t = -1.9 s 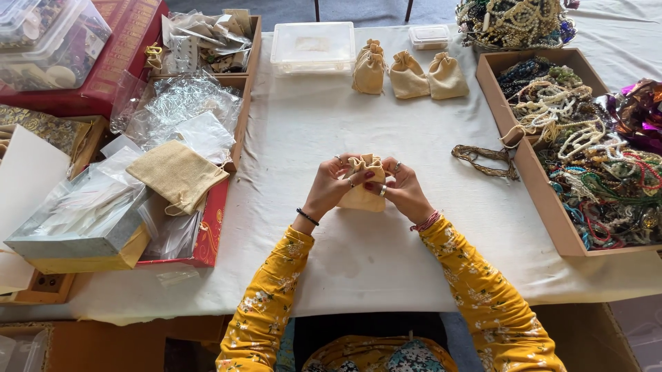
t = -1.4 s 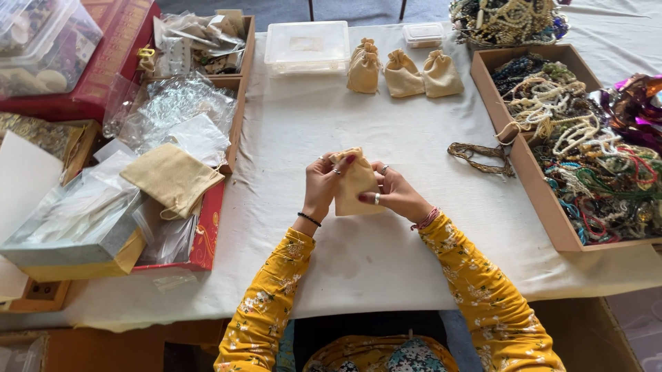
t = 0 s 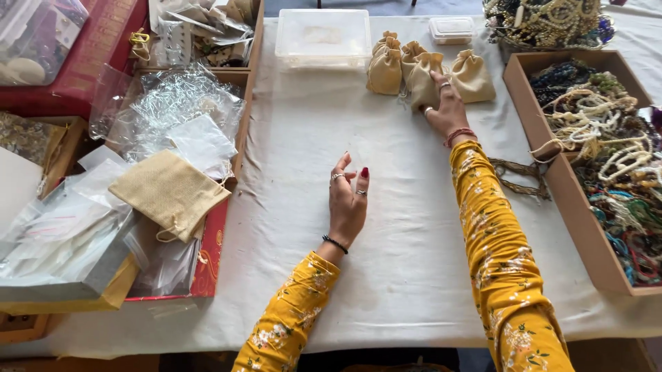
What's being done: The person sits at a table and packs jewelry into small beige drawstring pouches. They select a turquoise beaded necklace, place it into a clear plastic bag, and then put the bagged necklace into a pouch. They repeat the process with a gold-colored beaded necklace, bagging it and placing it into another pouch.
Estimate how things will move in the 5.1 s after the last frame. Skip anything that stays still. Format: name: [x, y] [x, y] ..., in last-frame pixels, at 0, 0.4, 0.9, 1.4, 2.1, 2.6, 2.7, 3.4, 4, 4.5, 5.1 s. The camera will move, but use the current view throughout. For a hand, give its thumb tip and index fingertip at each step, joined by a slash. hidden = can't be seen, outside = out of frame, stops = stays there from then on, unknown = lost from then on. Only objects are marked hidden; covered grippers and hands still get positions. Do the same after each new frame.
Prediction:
beige drawstring pouch: [425, 81] [421, 61] [422, 65] [437, 80] stops
dark cord necklace tangled with green and gold beads: hidden hidden hidden hidden hidden hidden hidden hidden [634, 175] [543, 180] [488, 210]
left hand: [367, 172]/[347, 156] [376, 173]/[353, 154] [382, 176]/[355, 153] [378, 182]/[346, 148] [371, 206]/[358, 173] [393, 216]/[384, 179] [395, 218]/[388, 181] [395, 219]/[388, 181] [400, 219]/[390, 184] [403, 215]/[413, 213] [397, 215]/[411, 222]
right hand: [425, 108]/[434, 72] [423, 84]/[426, 52] [431, 92]/[429, 58] [424, 140]/[419, 123] [594, 163]/[615, 148] [613, 170]/[609, 161] [602, 166]/[602, 159] outside [565, 174]/[564, 169] [458, 202]/[462, 195] [395, 246]/[399, 241]

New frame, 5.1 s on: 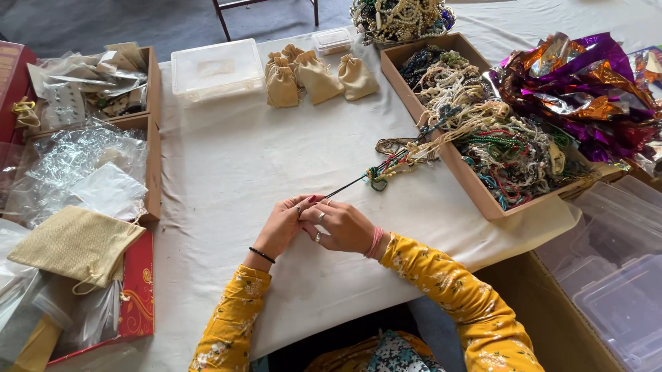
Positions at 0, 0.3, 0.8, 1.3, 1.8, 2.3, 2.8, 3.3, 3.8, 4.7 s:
dark cord necklace tangled with green and gold beads: [378, 174] [385, 166] [373, 167] [369, 170] [365, 171] [369, 170] [374, 180] [385, 179] [434, 162] [442, 154]
left hand: [309, 197]/[325, 201] [302, 193]/[313, 192] [292, 186]/[301, 185] [295, 188]/[301, 187] [296, 188]/[310, 185] [294, 184]/[312, 185] [305, 191]/[320, 189] [315, 194]/[323, 191] [386, 170]/[381, 159] [398, 160]/[398, 151]
right hand: [310, 223]/[310, 217] [351, 185]/[338, 170] [399, 153]/[387, 139] [400, 151]/[393, 157] [369, 172]/[367, 158] [371, 167]/[368, 161] [369, 179]/[360, 173] [386, 166]/[378, 169] [461, 130]/[455, 125] [467, 119]/[468, 112]

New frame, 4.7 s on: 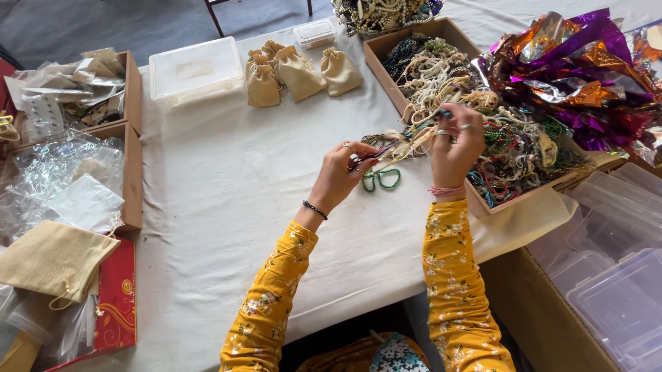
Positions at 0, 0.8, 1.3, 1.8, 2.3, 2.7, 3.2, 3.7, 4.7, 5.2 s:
gold multi-strand beaded necklace: [385, 143] [385, 143] [376, 144] [432, 141] [348, 176] [294, 194] [286, 189] [289, 181] [297, 182] [290, 189]
dark cord necklace tangled with green and gold beads: [388, 162] [405, 179] [393, 191] stops
small red bead strand: [362, 158] [317, 164] [316, 184] [395, 176] [409, 181] [419, 184] stops
left hand: [373, 160]/[372, 151] [309, 147]/[313, 146] [310, 173]/[311, 169] [391, 174]/[396, 168] [342, 172]/[341, 158] [264, 177]/[276, 182] [256, 176]/[251, 173] [256, 179]/[253, 172] [257, 182]/[264, 181] [258, 196]/[246, 193]
right hand: [442, 113]/[443, 105] [487, 126]/[490, 109] [373, 152]/[377, 149] [461, 105]/[462, 105] [361, 134]/[356, 133] [306, 184]/[301, 185] [313, 193]/[302, 186] [316, 187]/[304, 172] [321, 177]/[314, 167] [320, 178]/[318, 166]

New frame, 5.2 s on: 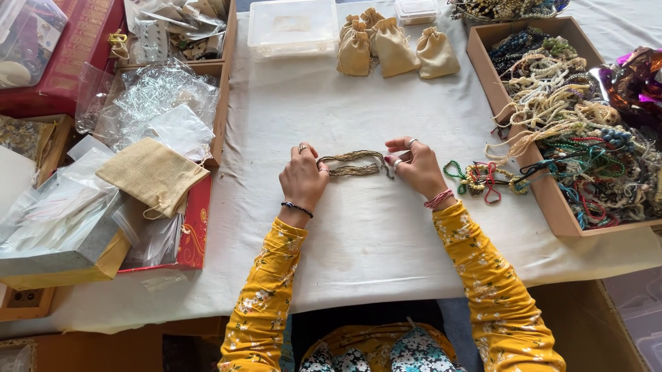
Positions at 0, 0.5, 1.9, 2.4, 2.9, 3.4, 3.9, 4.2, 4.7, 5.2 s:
gold multi-strand beaded necklace: [352, 163] [349, 168] [345, 172] [369, 166] [369, 163] [369, 170] [368, 172] [373, 168] [385, 165] [369, 183]
small clear plastic bag: hidden hidden [327, 124] [329, 153] [301, 146] [294, 152] [296, 156] [304, 154] [321, 165] [319, 165]
left hand: [323, 162]/[313, 157] [322, 168]/[310, 168] [290, 121]/[297, 117] [307, 143]/[287, 127] [312, 157]/[289, 142] [317, 165]/[315, 165] [328, 172]/[322, 171] [330, 169]/[331, 165] [353, 169]/[345, 178] [344, 170]/[342, 167]
right hand: [387, 157]/[387, 146] [382, 163]/[384, 159] [368, 181]/[371, 154] [387, 160]/[389, 148] [379, 169]/[382, 157] [373, 168]/[374, 162] [365, 179]/[366, 164] [374, 164]/[375, 158] [391, 154]/[385, 148] [376, 174]/[363, 163]

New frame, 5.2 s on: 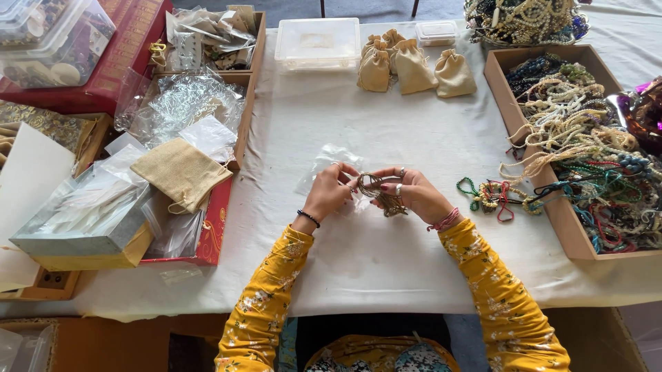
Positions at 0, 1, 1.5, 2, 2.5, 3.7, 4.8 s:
gold multi-strand beaded necklace: [381, 194] [379, 206] [389, 189] [396, 183] [382, 192] [387, 178] [393, 206]
small clear plastic bag: [333, 174] [348, 164] [363, 184] [356, 177] [361, 190] [367, 179] [380, 218]
left hand: [357, 180]/[355, 177] [378, 185]/[382, 169] [344, 163]/[334, 152] [340, 162]/[332, 146] [358, 181]/[370, 171] [363, 187]/[373, 163] [364, 184]/[383, 194]
right hand: [388, 185]/[375, 175] [375, 202]/[361, 184] [396, 179]/[384, 170] [406, 174]/[395, 159] [398, 185]/[377, 178] [407, 173]/[403, 170] [403, 201]/[395, 192]

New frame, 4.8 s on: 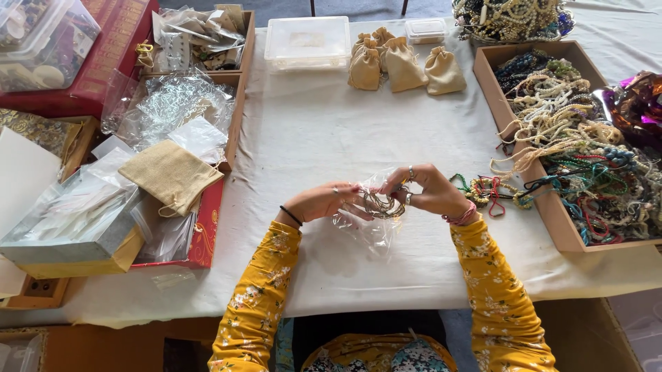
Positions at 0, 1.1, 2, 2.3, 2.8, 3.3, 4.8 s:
gold multi-strand beaded necklace: [383, 203] [371, 163] [375, 179] [372, 174] [360, 178] [376, 177] [377, 187]
small clear plastic bag: [370, 215] [366, 166] [369, 162] [368, 156] [381, 163] [373, 169] [375, 173]
left hand: [354, 182]/[374, 191] [336, 160]/[343, 138] [355, 168]/[366, 161] [352, 164]/[362, 162] [352, 165]/[360, 159] [348, 169]/[352, 163] [355, 171]/[348, 137]
right hand: [392, 197]/[385, 189] [397, 171]/[389, 160] [399, 166]/[392, 161] [396, 166]/[390, 163] [386, 172]/[376, 171] [390, 169]/[383, 160] [400, 167]/[397, 142]

